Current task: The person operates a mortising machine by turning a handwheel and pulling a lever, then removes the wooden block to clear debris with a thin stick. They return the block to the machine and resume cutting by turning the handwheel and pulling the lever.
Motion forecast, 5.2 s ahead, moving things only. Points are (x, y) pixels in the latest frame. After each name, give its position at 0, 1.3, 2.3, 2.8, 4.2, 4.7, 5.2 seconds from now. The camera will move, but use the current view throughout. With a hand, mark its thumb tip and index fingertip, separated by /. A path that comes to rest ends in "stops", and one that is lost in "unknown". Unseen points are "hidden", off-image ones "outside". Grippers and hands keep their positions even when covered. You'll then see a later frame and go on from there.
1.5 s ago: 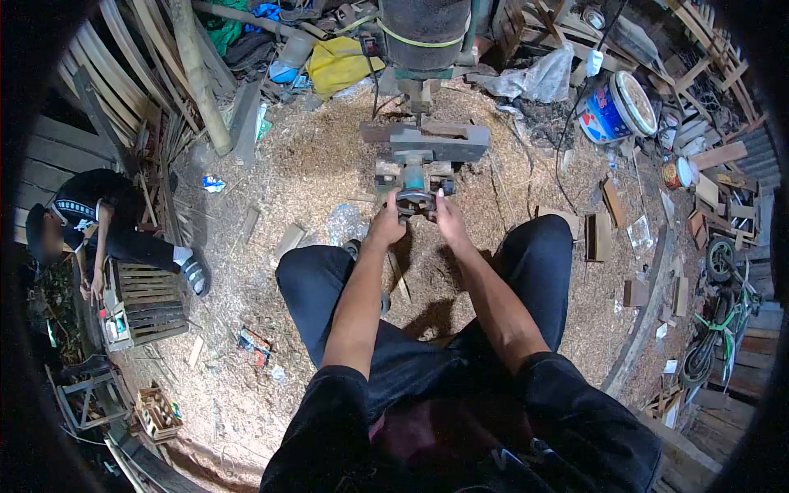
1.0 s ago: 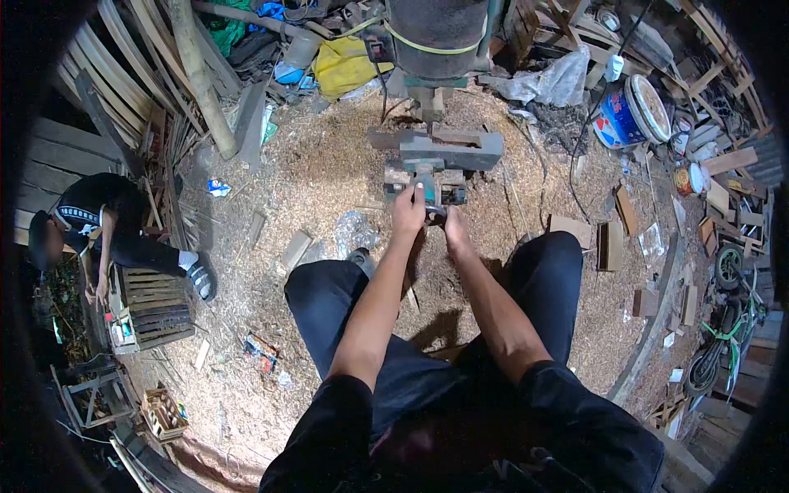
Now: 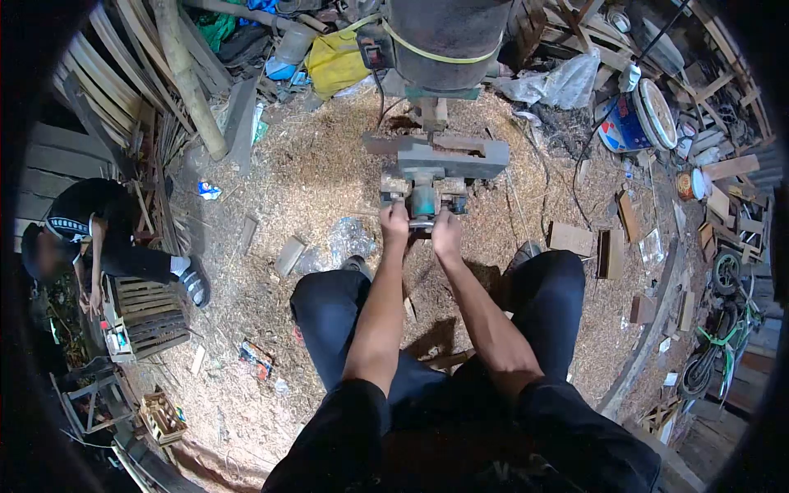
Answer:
teal lever with black grip: (499, 26) (499, 26) (499, 26) (499, 26) (537, 5) (540, 18) (543, 33)
left hand: (400, 199)/(406, 214) (420, 197)/(419, 210) (367, 91)/(337, 65) (361, 45)/(357, 21) (473, 50)/outside (476, 67)/outside (472, 71)/outside
right hand: (445, 211)/(438, 220) (450, 223)/(428, 219) (485, 105)/(483, 105) outside unknown

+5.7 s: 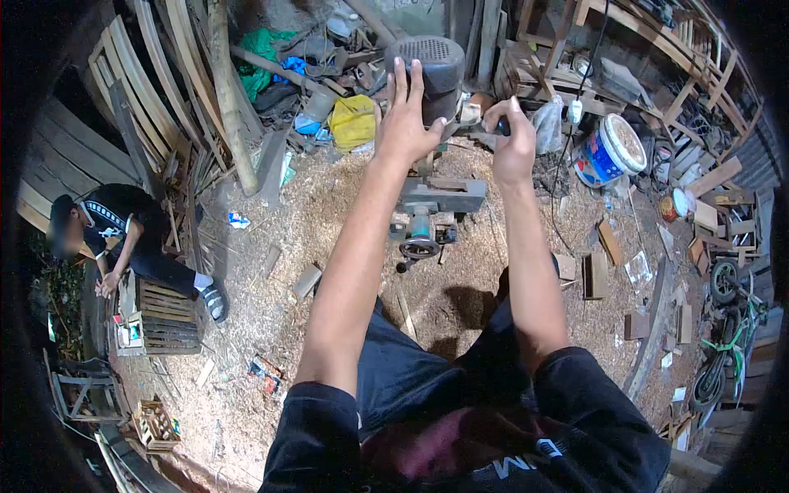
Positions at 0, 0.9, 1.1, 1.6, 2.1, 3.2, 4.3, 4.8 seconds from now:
teal lever with black grip: (483, 126) (477, 142) (475, 165) (470, 195) (465, 195) (467, 93) stops
left hand: (440, 122)/(413, 60) (429, 123)/(416, 66) (432, 125)/(418, 71) (418, 173)/(409, 135) (423, 258)/(419, 232) (402, 201)/(395, 187) (413, 259)/(394, 244) (417, 252)/(408, 241)
right hand: (519, 97)/(494, 124) (473, 156)/(484, 166) (474, 192)/(483, 189) (467, 242)/(479, 215) (458, 253)/(472, 229) (469, 173)/(471, 171) (425, 240)/(439, 237) (426, 237)/(435, 240)

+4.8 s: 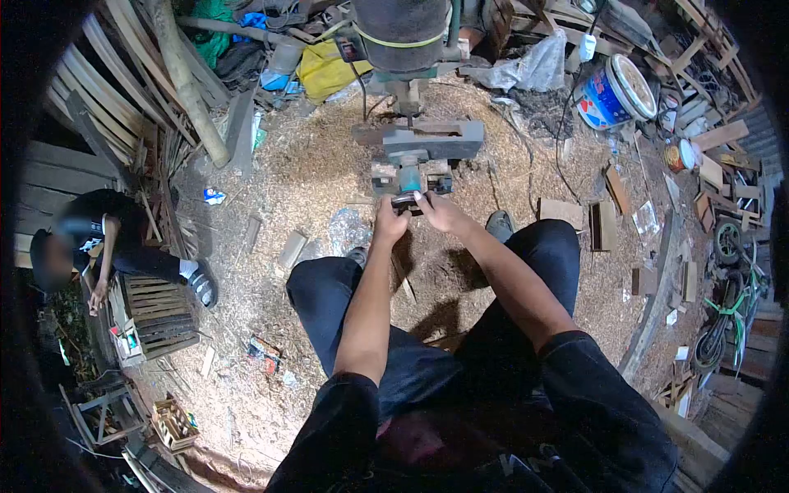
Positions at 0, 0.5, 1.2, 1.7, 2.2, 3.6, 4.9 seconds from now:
teal lever with black grip: (455, 20) (455, 20) (455, 20) (455, 20) outside (463, 104) (497, 73)
left hand: (407, 211)/(395, 199) (371, 130)/(355, 113) (343, 59)/(325, 36) (332, 47)/(322, 37) (381, 11)/outside (404, 200)/(396, 176) (399, 233)/(391, 216)
right hand: (416, 194)/(427, 195) (446, 112)/(446, 111) outside outside outside (468, 163)/(482, 148) (484, 84)/(489, 68)

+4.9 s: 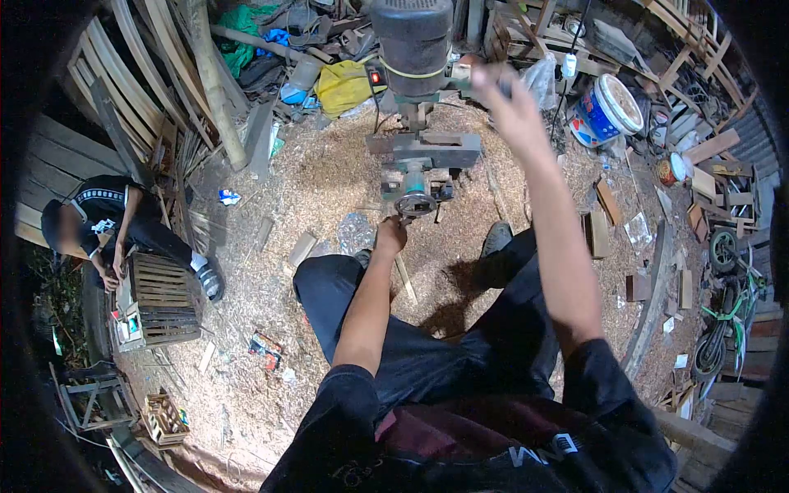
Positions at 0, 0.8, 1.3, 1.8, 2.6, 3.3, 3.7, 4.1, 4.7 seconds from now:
teal lever with black grip: (483, 81) (449, 41) (449, 41) (449, 41) (449, 41) (449, 41) (449, 41) (466, 20) (477, 116)
left hand: (405, 229)/(398, 214) (421, 199)/(413, 192) (420, 198)/(414, 190) (420, 200)/(414, 192) (419, 199)/(415, 191) (408, 177)/(404, 168) (420, 2)/outside (420, 12)/outside (407, 145)/(399, 123)
right hand: (471, 85)/(476, 77) (444, 198)/(457, 195) (451, 196)/(450, 203) (451, 191)/(451, 203) (449, 190)/(452, 201) (469, 142)/(469, 148) outside outside (498, 144)/(480, 149)

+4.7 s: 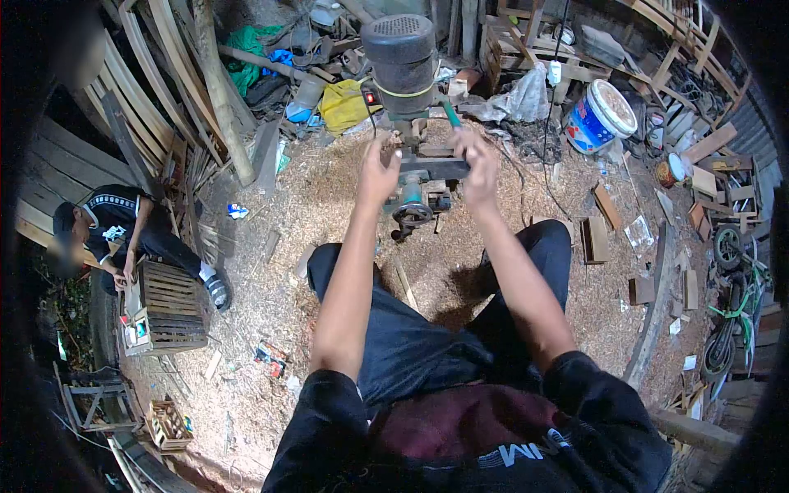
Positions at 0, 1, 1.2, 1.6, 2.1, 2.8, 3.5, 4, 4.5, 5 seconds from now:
teal lever with black grip: (455, 123) (449, 160) (445, 132) (438, 49) (435, 45) (435, 45) (442, 26) (442, 39) (442, 54) (439, 83)
left hand: (397, 155)/(390, 135) (408, 220)/(400, 206) (399, 218)/(392, 209) (396, 215)/(391, 215) (397, 222)/(400, 234) (386, 105)/(368, 94) (409, 23)/(392, 12) (405, 67)/(380, 26) (417, 73)/(383, 31) (416, 79)/(386, 40)
right hand: (474, 147)/(460, 153) (446, 212)/(461, 195) (455, 179)/(460, 162) (441, 10)/outside (431, 222)/(438, 206) (449, 74)/(451, 75) outside outside/(435, 1) outside/(450, 22) (458, 100)/(461, 126)

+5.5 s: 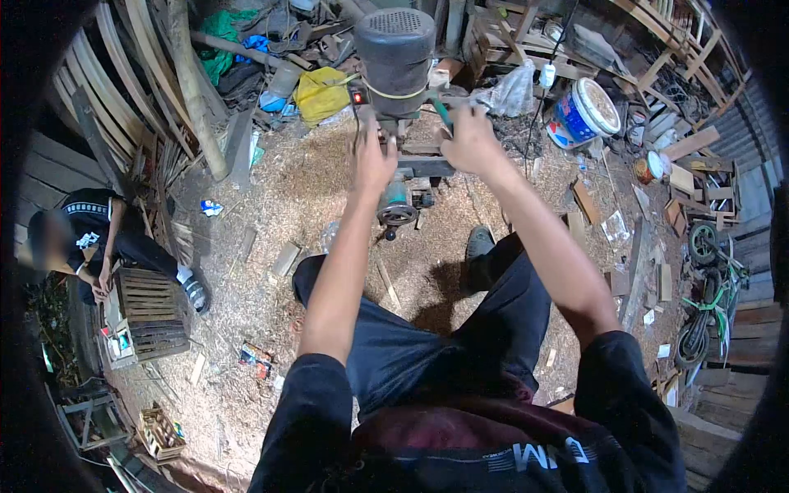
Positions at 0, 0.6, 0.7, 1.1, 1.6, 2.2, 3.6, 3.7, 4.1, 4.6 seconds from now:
teal lever with black grip: (444, 116) (440, 144) (440, 149) (436, 158) (436, 159) (445, 71) (437, 55) stops
left hand: (394, 140)/(376, 117) (401, 205)/(400, 202) (403, 207)/(399, 203) (405, 207)/(399, 203) (402, 210)/(399, 203) (390, 221)/(384, 208) (376, 209)/(383, 209) (376, 208)/(384, 208) (369, 154)/(363, 145) (415, 31)/(392, 8)
right hand: (442, 119)/(455, 133) (447, 185)/(455, 172) (445, 194)/(453, 176) (436, 213)/(450, 191) (432, 215)/(446, 195) (454, 16)/(462, 9) (403, 234)/(408, 228) (405, 234)/(411, 228) (438, 145)/(441, 143) outside

